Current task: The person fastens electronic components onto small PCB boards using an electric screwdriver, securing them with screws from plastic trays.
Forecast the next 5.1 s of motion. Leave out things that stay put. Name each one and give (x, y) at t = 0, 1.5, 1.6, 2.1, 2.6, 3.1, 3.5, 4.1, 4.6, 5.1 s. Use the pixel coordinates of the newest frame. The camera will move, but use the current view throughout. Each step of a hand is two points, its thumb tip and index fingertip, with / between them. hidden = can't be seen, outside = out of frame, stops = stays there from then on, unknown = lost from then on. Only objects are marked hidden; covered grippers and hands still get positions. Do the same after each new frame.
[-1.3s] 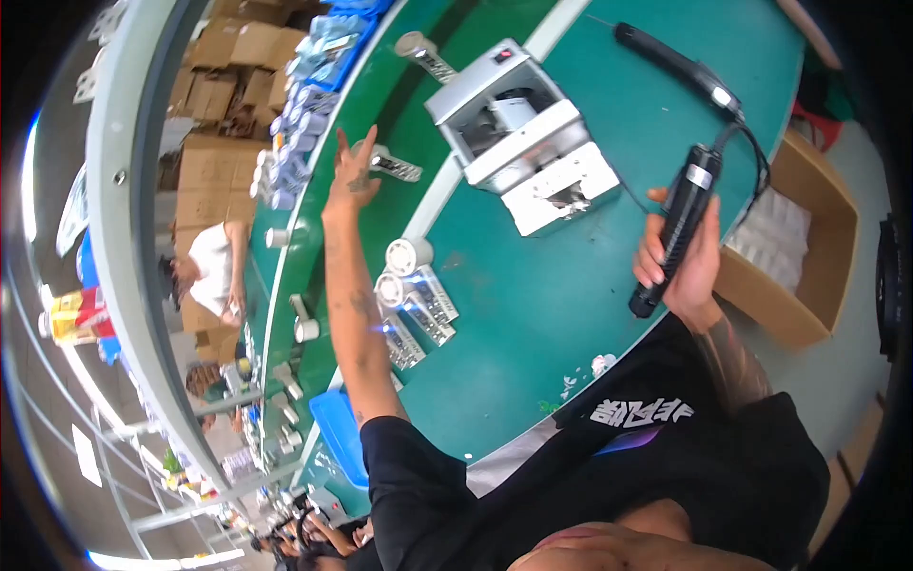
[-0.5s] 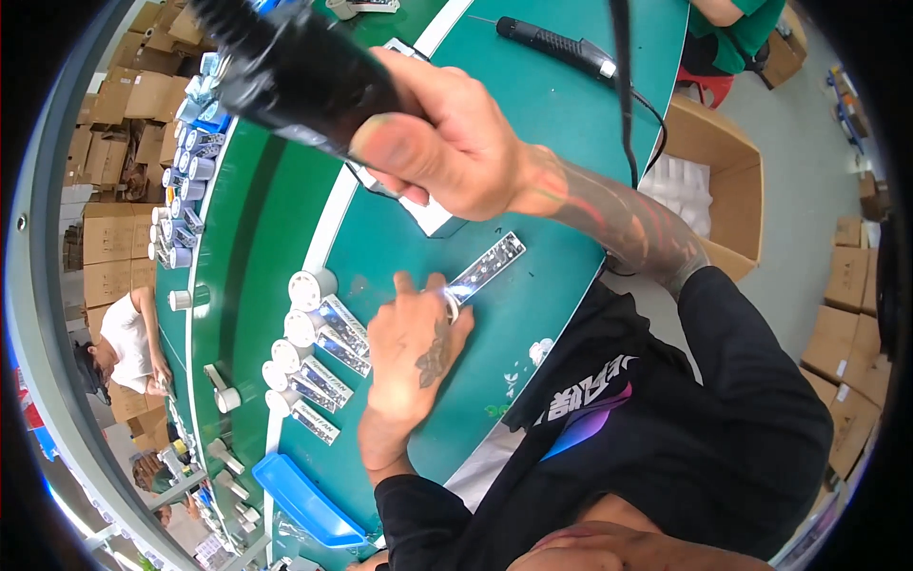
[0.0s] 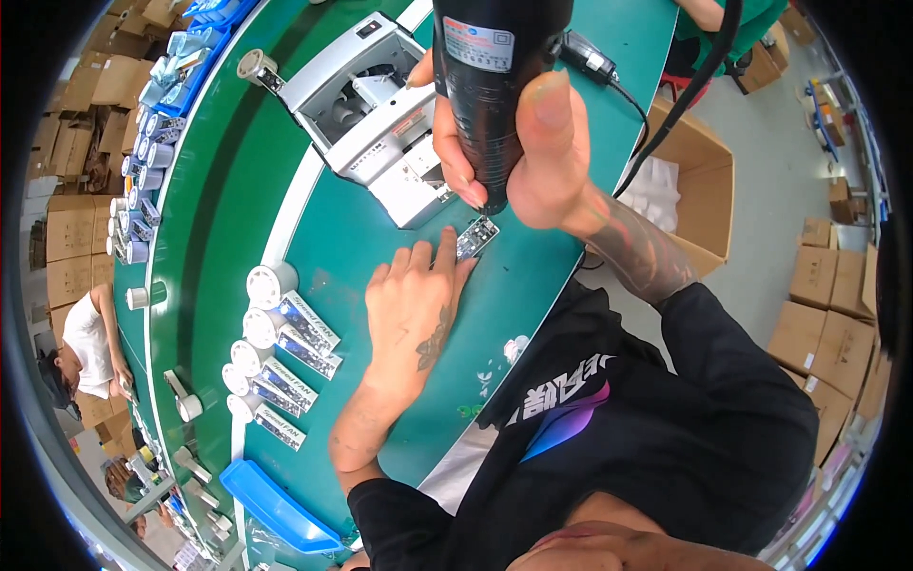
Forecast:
black electric screwdriver: (492, 86) (484, 97) (493, 99) (563, 135) (360, 49) (336, 159) (347, 167) (454, 6) (353, 81) (319, 175)
white handheld fan housing with circuit board: (468, 246) (468, 240) (468, 240) (468, 243) (457, 256) (430, 279) (430, 280) (451, 257) (448, 261) (432, 278)
left hand: (468, 267)/(446, 234) (463, 265)/(443, 256) (462, 266)/(444, 259) (464, 267)/(443, 260) (461, 286)/(425, 242) (440, 307)/(404, 274) (439, 308)/(405, 282) (445, 309)/(406, 256) (443, 312)/(400, 262) (441, 309)/(407, 280)
right hand: (566, 91)/(419, 86) (579, 102)/(402, 101) (579, 107)/(412, 103) (632, 210)/(465, 157) (391, 52)/(342, 76) (395, 195)/(296, 178) (406, 195)/(310, 187) outside (380, 63)/(338, 98) (361, 205)/(296, 198)

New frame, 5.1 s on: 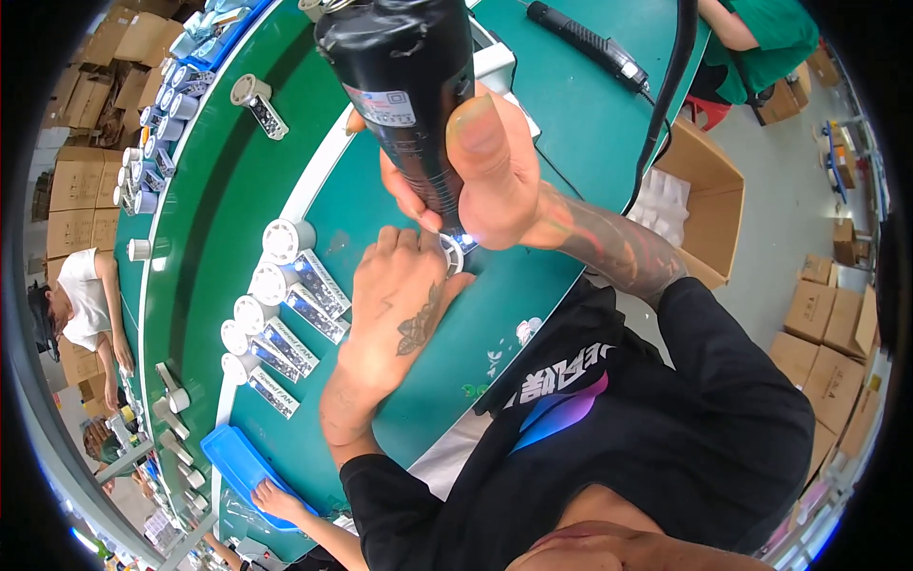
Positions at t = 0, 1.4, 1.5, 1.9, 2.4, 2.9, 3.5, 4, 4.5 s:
black electric screwdriver: (407, 100) (481, 65) (482, 93) (442, 126) (523, 239) (633, 119) (658, 132) outside (533, 58)
white handheld fan housing with circuit board: (455, 250) (473, 236) (460, 244) (455, 258) (423, 244) (174, 242) (197, 207) stops
white handheld fan housing with circuit board: (257, 103) (257, 103) (257, 103) (257, 103) (257, 103) (257, 103) (264, 78) (461, 251) (464, 239)
left hand: (461, 281)/(431, 247) (463, 284)/(426, 228) (462, 282)/(427, 234) (463, 280)/(434, 256) (465, 284)/(448, 265) (182, 225)/(180, 252) (217, 164)/(225, 126) (445, 290)/(401, 284) (454, 273)/(412, 265)
right hand: (462, 121)/(362, 128) (580, 39)/(412, 65) (598, 88)/(394, 103) (546, 154)/(377, 149) (516, 250)/(430, 216) (696, 92)/(601, 85) (692, 93)/(629, 84) (521, 26)/(428, 42) (625, 83)/(456, 59)

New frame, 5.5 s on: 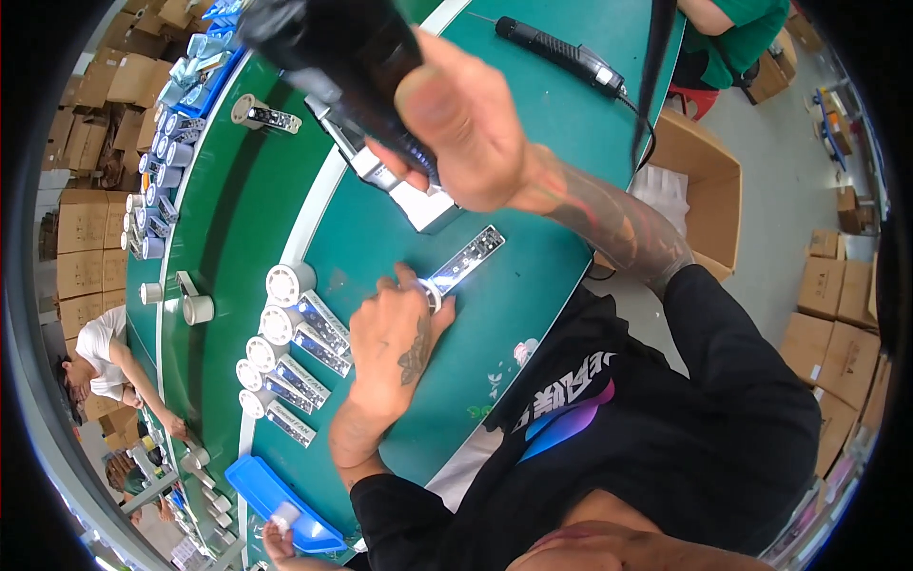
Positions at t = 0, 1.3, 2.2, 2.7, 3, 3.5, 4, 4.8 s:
black electric screwdriver: (357, 64) (531, 121) (547, 113) (568, 153) (598, 103) (423, 143) (375, 181) (405, 82)
white handheld fan housing with circuit board: (454, 270) (450, 274) (449, 270) (448, 272) (448, 275) (442, 283) (433, 294) (449, 275)
left hand: (445, 304)/(401, 280) (446, 307)/(401, 280) (448, 306)/(400, 275) (446, 306)/(402, 279) (447, 301)/(406, 274) (448, 321)/(414, 268) (443, 319)/(411, 278) (443, 317)/(424, 261)
right hand: (399, 98)/(365, 113) (611, 132)/(454, 124) (633, 119)/(463, 114) (636, 198)/(484, 180) (738, 129)/(501, 151) (466, 153)/(361, 152) (422, 209)/(334, 193) (508, 80)/(347, 80)

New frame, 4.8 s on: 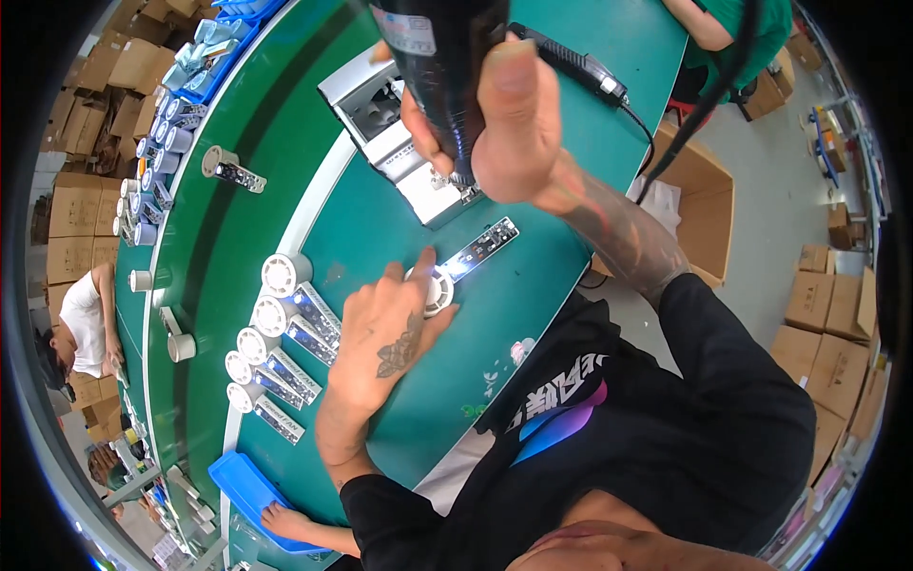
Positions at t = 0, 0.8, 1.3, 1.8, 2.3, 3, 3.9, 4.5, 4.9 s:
black electric screwdriver: (442, 64) (455, 151) (464, 151) (491, 197) (641, 145) (622, 181) (433, 42) (495, 94) (476, 98)
white handheld fan housing with circuit board: (455, 268) (439, 287) (438, 286) (435, 293) (219, 303) hidden hidden hidden hidden
white handheld fan housing with circuit board: (230, 170) (230, 170) (230, 170) (230, 170) (230, 170) (211, 220) (459, 262) (463, 247) (463, 246)
left hand: (443, 313)/(426, 256) (447, 313)/(422, 282) (446, 312)/(424, 281) (446, 314)/(430, 283) (232, 311)/(216, 320) (197, 216)/(201, 184) (422, 313)/(389, 282) (457, 266)/(445, 241) (458, 268)/(446, 242)
right hand: (555, 66)/(375, 63) (515, 155)/(386, 181) (551, 155)/(390, 177) (518, 246)/(411, 233) (723, 123)/(639, 86) (665, 149)/(593, 154) (502, 50)/(420, 93) (590, 93)/(426, 100) (557, 89)/(417, 105)

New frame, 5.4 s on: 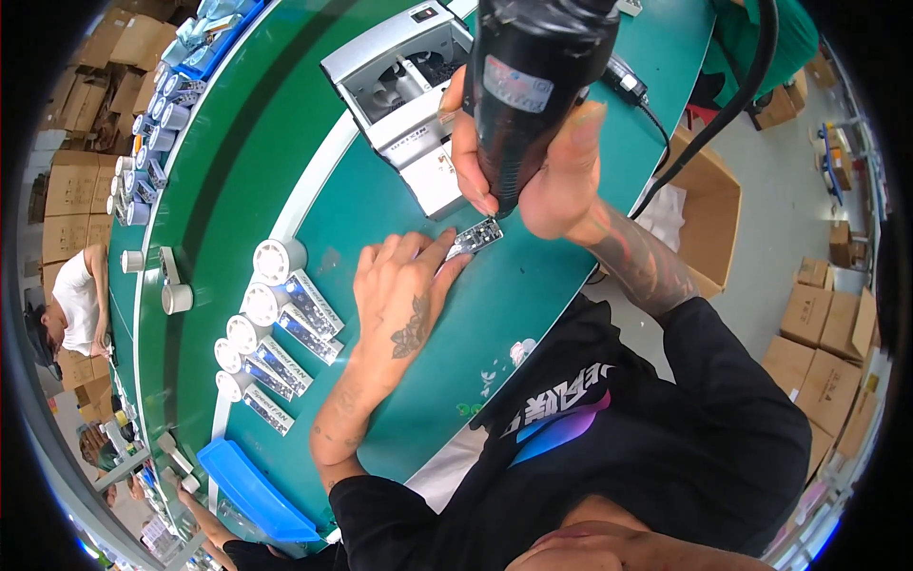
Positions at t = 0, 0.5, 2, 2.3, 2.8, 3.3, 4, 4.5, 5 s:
black electric screwdriver: (528, 97) (541, 94) (534, 102) (530, 108) (595, 164) (425, 36) (392, 137) (394, 169) (484, 39)
white handheld fan housing with circuit board: (468, 241) (467, 240) (467, 244) (467, 246) (464, 247) (491, 248) (436, 287) (435, 292) (460, 269)
left hand: (461, 262)/(451, 234) (461, 262)/(450, 234) (464, 259)/(450, 233) (463, 261)/(450, 235) (462, 262)/(449, 233) (480, 269)/(466, 232) (446, 306)/(425, 268) (444, 307)/(417, 282) (446, 304)/(424, 240)
right hand: (622, 122)/(440, 103) (618, 113)/(453, 108) (651, 102)/(441, 91) (615, 120)/(451, 107) (684, 217)/(493, 167) (500, 31)/(406, 58) (498, 153)/(331, 156) (459, 214)/(359, 188) (687, 57)/(406, 44)

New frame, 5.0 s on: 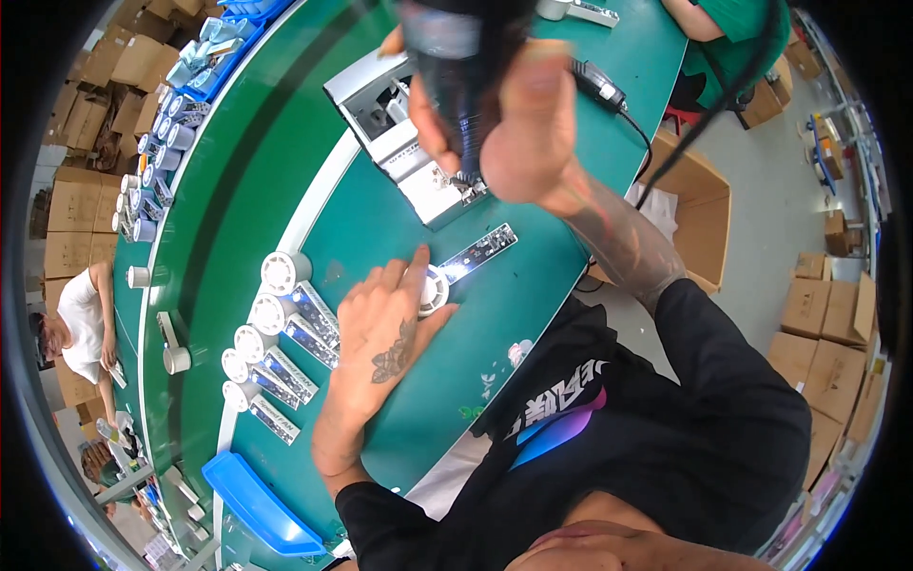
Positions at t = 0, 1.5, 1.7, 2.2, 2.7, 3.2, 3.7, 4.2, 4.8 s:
black electric screwdriver: (459, 64) (666, 221) (653, 201) (639, 184) (527, 66) (496, 100) (540, 123) (561, 136) (464, 98)
white handheld fan housing with circuit board: (454, 270) (355, 325) (205, 256) (207, 242) stops
white handheld fan housing with circuit board: (298, 290) (298, 290) (298, 290) (298, 290) (436, 272) (466, 272) (485, 262) stops
left hand: (444, 310)/(420, 251) (365, 343)/(339, 309) (219, 239)/(205, 260) (272, 240)/(246, 236) (411, 261)/(384, 277) (470, 276)/(439, 247) (476, 282)/(463, 260) (476, 279)/(463, 262) (479, 280)/(460, 273)
right hand: (608, 57)/(398, 71) (743, 226)/(630, 181) (736, 197)/(602, 160) (706, 178)/(584, 158) (639, 22)/(456, 22) (584, 110)/(423, 101) (602, 131)/(472, 127) (644, 177)/(488, 151) (563, 77)/(412, 96)

